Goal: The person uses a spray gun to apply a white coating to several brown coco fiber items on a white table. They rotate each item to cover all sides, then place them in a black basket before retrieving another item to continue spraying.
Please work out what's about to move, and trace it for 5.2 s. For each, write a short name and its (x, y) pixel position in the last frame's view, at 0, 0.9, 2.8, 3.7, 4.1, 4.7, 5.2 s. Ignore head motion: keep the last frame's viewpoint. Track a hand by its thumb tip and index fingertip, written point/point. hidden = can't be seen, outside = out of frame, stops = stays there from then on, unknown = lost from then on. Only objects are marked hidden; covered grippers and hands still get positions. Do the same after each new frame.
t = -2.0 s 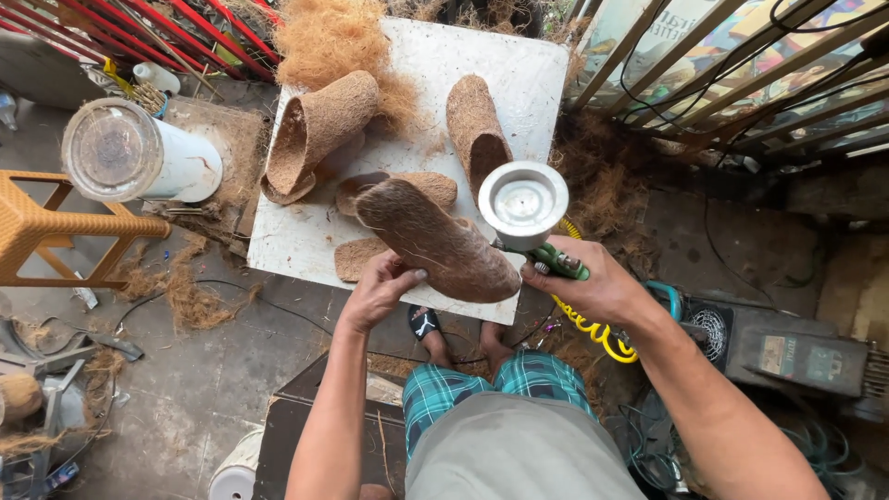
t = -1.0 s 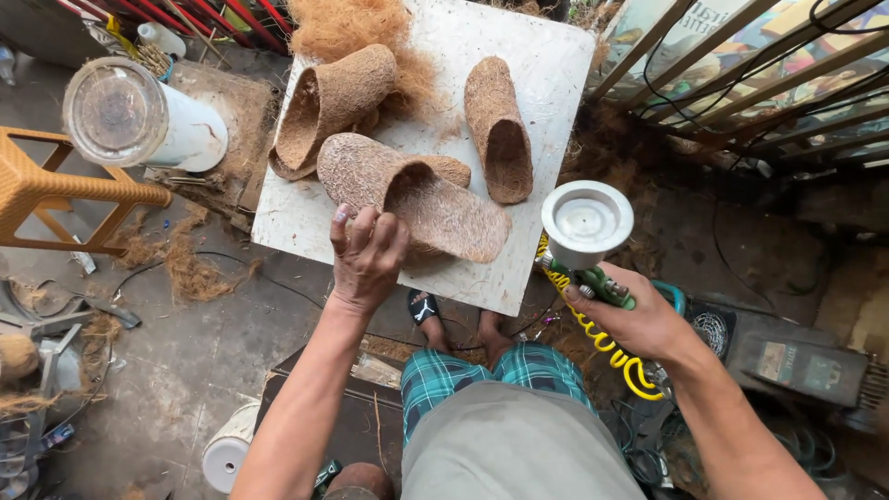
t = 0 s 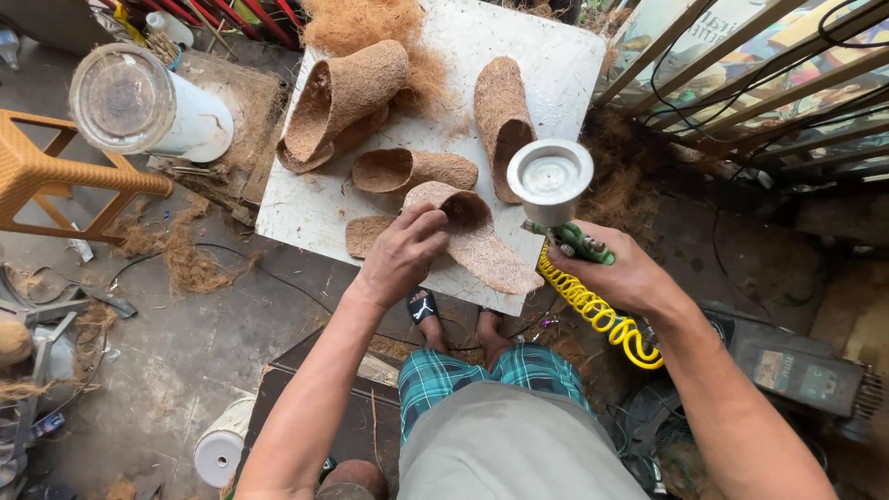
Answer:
green spray gun with metal cup: (554, 211) (640, 266) outside hidden hidden hidden hidden
white-coated coco fiber slipper: (469, 239) (339, 267) (705, 72) (633, 134) (498, 250) (285, 338) (153, 383)
brown coco fiber slipper: (382, 236) (382, 236) (382, 236) (382, 236) (382, 236) (299, 244) (149, 215)
left hand: (446, 234)/(443, 241) (317, 299)/(323, 292) (660, 93)/(677, 75) (592, 150)/(600, 157) (468, 274)/(471, 273) (271, 359)/(268, 358) (134, 413)/(128, 411)
right hand: (542, 259)/(554, 264) (601, 289)/(599, 285) outside unknown

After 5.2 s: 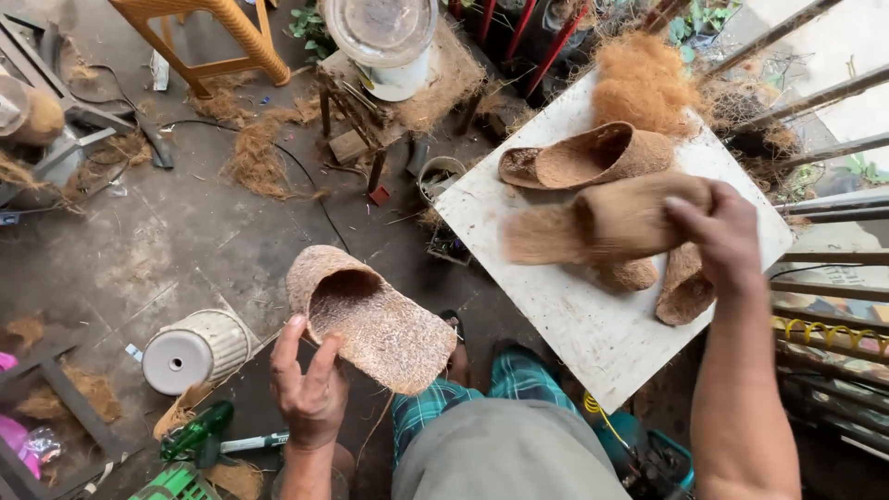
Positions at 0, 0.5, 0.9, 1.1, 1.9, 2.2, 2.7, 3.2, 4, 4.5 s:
white-coated coco fiber slipper: (368, 319) (179, 334) outside outside outside outside outside outside outside outside
brown coco fiber slipper: (608, 222) (506, 188) (238, 130) (42, 71) outside outside outside outside outside outside
left hand: (332, 337)/(338, 336) (206, 344)/(194, 344) (23, 283)/outside outside outside outside outside outside outside outside
right hand: (681, 205)/(689, 186) (538, 139)/(541, 100) (202, 115)/(168, 93) outside outside outside outside outside outside outside

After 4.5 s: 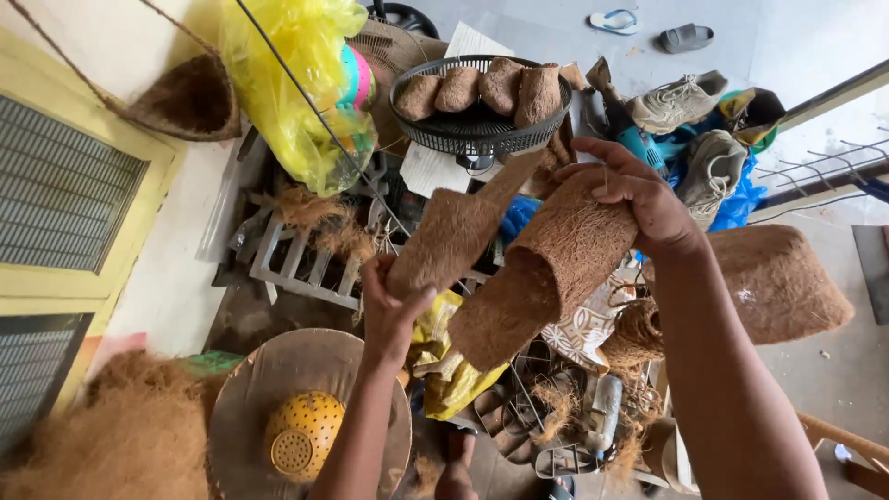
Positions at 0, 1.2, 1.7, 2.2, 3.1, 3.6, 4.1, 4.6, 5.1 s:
white-coated coco fiber slipper: (458, 229) (440, 98) (450, 104) (543, 130) hidden hidden hidden hidden hidden
brown coco fiber slipper: (549, 271) (619, 317) (607, 328) (753, 451) outside outside outside outside outside
left hand: (447, 289)/(397, 257) (443, 105)/(403, 80) (461, 122)/(406, 98) (659, 443)/(679, 395) outside outside outside outside outside
right hand: (599, 199)/(572, 139) (658, 322)/(675, 283) (648, 339)/(662, 298) (882, 488)/(883, 414) outside outside outside outside outside

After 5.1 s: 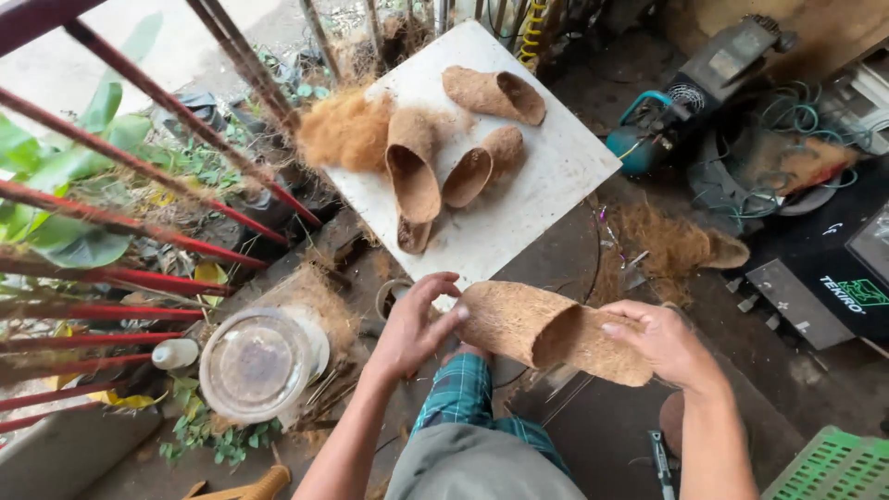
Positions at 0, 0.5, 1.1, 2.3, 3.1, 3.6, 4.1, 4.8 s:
brown coco fiber slipper: (553, 333) (600, 179) (581, 66) outside outside outside (526, 40) (531, 52)
left hand: (467, 311)/(460, 288) (464, 184)/(444, 159) (566, 114)/(547, 33) outside outside (562, 51)/(517, 27) (557, 103)/(520, 75) (558, 114)/(523, 85)
right hand: (603, 329)/(592, 321) (663, 168)/(652, 163) (611, 35)/(596, 34) outside unknown

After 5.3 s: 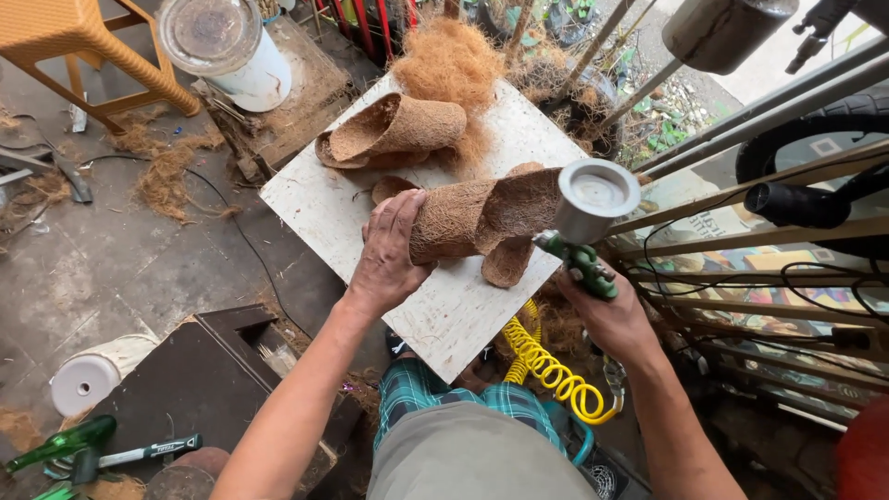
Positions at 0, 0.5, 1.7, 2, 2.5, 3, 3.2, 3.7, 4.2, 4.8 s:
green spray gun with metal cup: (586, 233) (539, 234) (504, 249) (519, 251) (572, 247) (641, 240) (648, 255) (669, 271) (636, 294) (609, 316)
brown coco fiber slipper: (483, 217) (487, 225) (517, 242) (482, 236) (477, 222) (495, 215) (522, 214) (573, 243) (556, 269) (525, 263)
left hand: (431, 260)/(424, 194) (447, 270)/(433, 197) (444, 244)/(435, 202) (432, 239)/(430, 200) (426, 243)/(428, 199) (460, 280)/(425, 213) (517, 301)/(458, 231) (526, 300)/(517, 258) (525, 276)/(527, 249) (492, 257)/(504, 252)
right hand: (559, 278)/(563, 286) (528, 288)/(531, 290) (512, 297)/(522, 301) (529, 298)/(535, 304) (560, 292)/(566, 295) (609, 274)/(608, 280) (601, 270)/(602, 260) (582, 276)/(605, 260) (566, 308)/(584, 282) (560, 327)/(572, 322)

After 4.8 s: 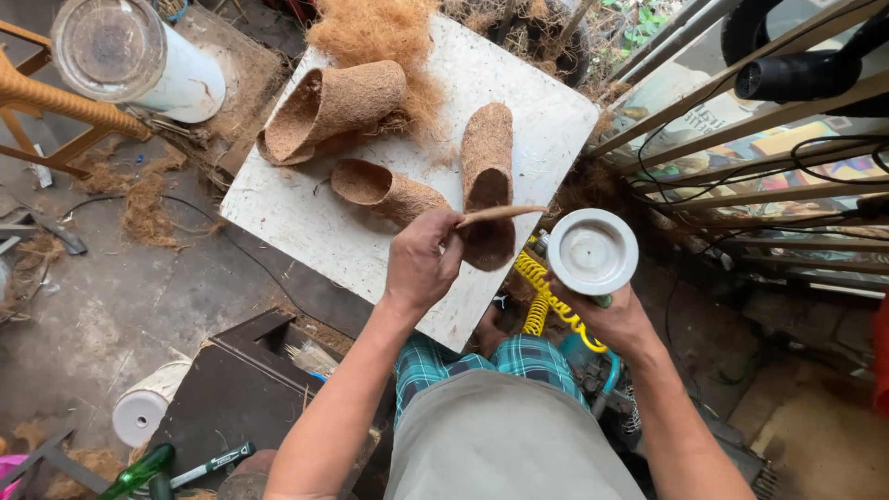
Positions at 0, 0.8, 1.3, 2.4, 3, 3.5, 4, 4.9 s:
green spray gun with metal cup: (590, 264) (509, 266) (534, 251) (534, 223) (572, 211) (509, 232) (552, 221) (580, 218)
brown coco fiber slipper: (489, 229) (473, 228) (427, 202) (431, 199) (429, 201) (424, 206) (418, 206) (429, 215)
left hand: (454, 231)/(464, 223) (451, 230)/(460, 226) (408, 220)/(395, 215) (430, 221)/(429, 224) (423, 226)/(420, 229) (428, 229)/(423, 230) (409, 233)/(392, 218) (413, 236)/(391, 211)
right hand: (540, 288)/(553, 278) (528, 308)/(542, 303) (512, 283)/(522, 277) (512, 257)/(529, 271) (543, 243)/(555, 264) (498, 274)/(510, 278) (525, 264)/(538, 278) (551, 259)/(564, 281)

